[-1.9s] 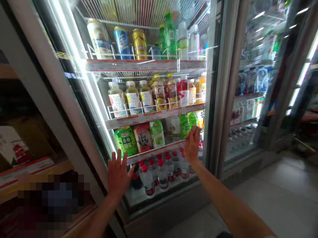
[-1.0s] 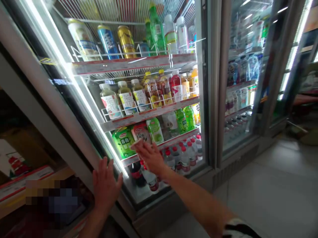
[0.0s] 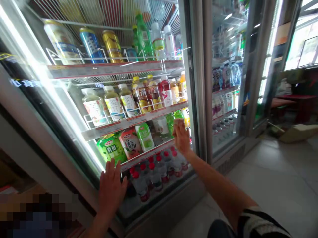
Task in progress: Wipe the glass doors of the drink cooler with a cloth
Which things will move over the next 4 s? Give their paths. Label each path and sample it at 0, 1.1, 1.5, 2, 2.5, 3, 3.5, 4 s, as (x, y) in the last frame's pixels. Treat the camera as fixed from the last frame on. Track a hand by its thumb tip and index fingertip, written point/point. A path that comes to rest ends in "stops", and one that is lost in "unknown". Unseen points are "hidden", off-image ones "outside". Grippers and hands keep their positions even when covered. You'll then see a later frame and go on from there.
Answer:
small pale cleaning cloth: (178, 125) (161, 116) (134, 128) (162, 113) (158, 116) (147, 118) (154, 110) (157, 103)
left hand: (124, 175)/(119, 162) (108, 172)/(97, 159) (100, 174)/(85, 161) (106, 156)/(98, 142) (108, 155)/(102, 140) (112, 151)/(101, 136) (107, 150)/(95, 135) (97, 145)/(82, 128)
right hand: (176, 134)/(174, 124) (156, 128)/(155, 115) (138, 141)/(129, 131) (159, 124)/(156, 114) (160, 128)/(153, 118) (153, 131)/(143, 120) (155, 123)/(149, 112) (157, 116)/(152, 104)

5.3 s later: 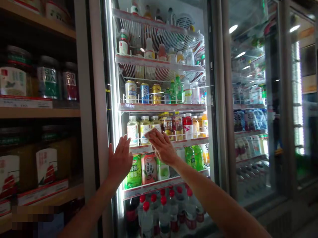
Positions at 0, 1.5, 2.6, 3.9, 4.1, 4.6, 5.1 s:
small pale cleaning cloth: (151, 135) (172, 117) (197, 108) (191, 116) (202, 117) (197, 115) (194, 114)
left hand: (129, 153)/(131, 138) (136, 134)/(131, 120) (139, 135)/(132, 121) (137, 137)/(134, 124) (138, 136)/(134, 123) (146, 137)/(141, 124) (146, 138)/(142, 125)
right hand: (157, 148)/(149, 138) (172, 128)/(168, 118) (186, 116)/(187, 104) (188, 125)/(186, 115) (192, 123)/(193, 113) (188, 122)/(188, 113) (181, 123)/(178, 112)

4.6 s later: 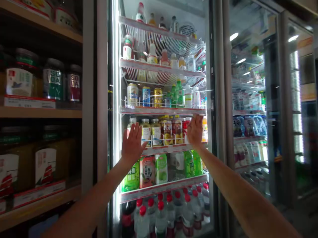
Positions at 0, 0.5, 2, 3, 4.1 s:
small pale cleaning cloth: (197, 120) (194, 119) (195, 116) (193, 106) (190, 105)
left hand: (146, 140)/(142, 126) (146, 141)/(143, 128) (144, 135)/(139, 122) (138, 128)/(132, 114) (137, 124)/(128, 110)
right hand: (188, 127)/(188, 117) (181, 127)/(178, 116) (186, 123)/(187, 113) (184, 113)/(186, 104) (179, 111)/(181, 100)

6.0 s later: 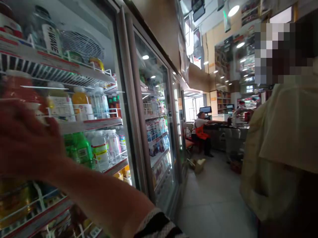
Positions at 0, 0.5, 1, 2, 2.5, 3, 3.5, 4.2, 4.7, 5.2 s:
small pale cleaning cloth: hidden hidden (70, 89) (92, 89) (107, 95) (49, 104) (19, 73) (81, 83) (86, 82) (49, 58)

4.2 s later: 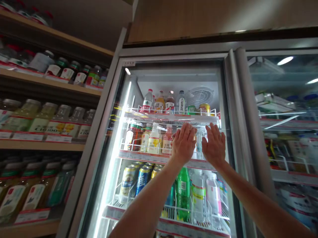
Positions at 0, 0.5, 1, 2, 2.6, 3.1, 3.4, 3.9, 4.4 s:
small pale cleaning cloth: (189, 130) (192, 128) (176, 118) (156, 116) (131, 128) (155, 147) (170, 159) (166, 154) (192, 159)
left hand: (192, 139)/(193, 127) (191, 137)/(198, 127) (178, 129)/(183, 118) (159, 124)/(161, 114) (138, 133)/(135, 123) unknown
right hand: (203, 137)/(205, 125) (213, 136)/(217, 125) (212, 137)/(215, 126) (211, 137)/(215, 126) (210, 139)/(212, 128) (212, 147)/(213, 136) (214, 147)/(213, 136) (214, 149)/(214, 137) (203, 159)/(204, 145)

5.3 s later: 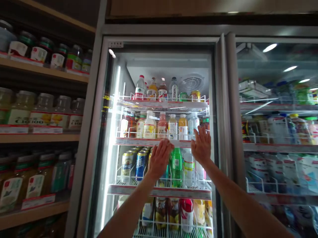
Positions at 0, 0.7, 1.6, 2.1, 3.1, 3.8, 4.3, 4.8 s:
small pale cleaning cloth: (167, 145) (108, 134) (151, 143) (137, 141) (131, 123) (131, 123) (149, 149) (155, 153)
left hand: (163, 154)/(167, 143) (121, 138)/(115, 128) (150, 155)/(153, 144) (141, 149)/(141, 139) (142, 132)/(138, 121) (138, 131)/(135, 121) (145, 157)/(148, 146) (148, 157)/(151, 147)

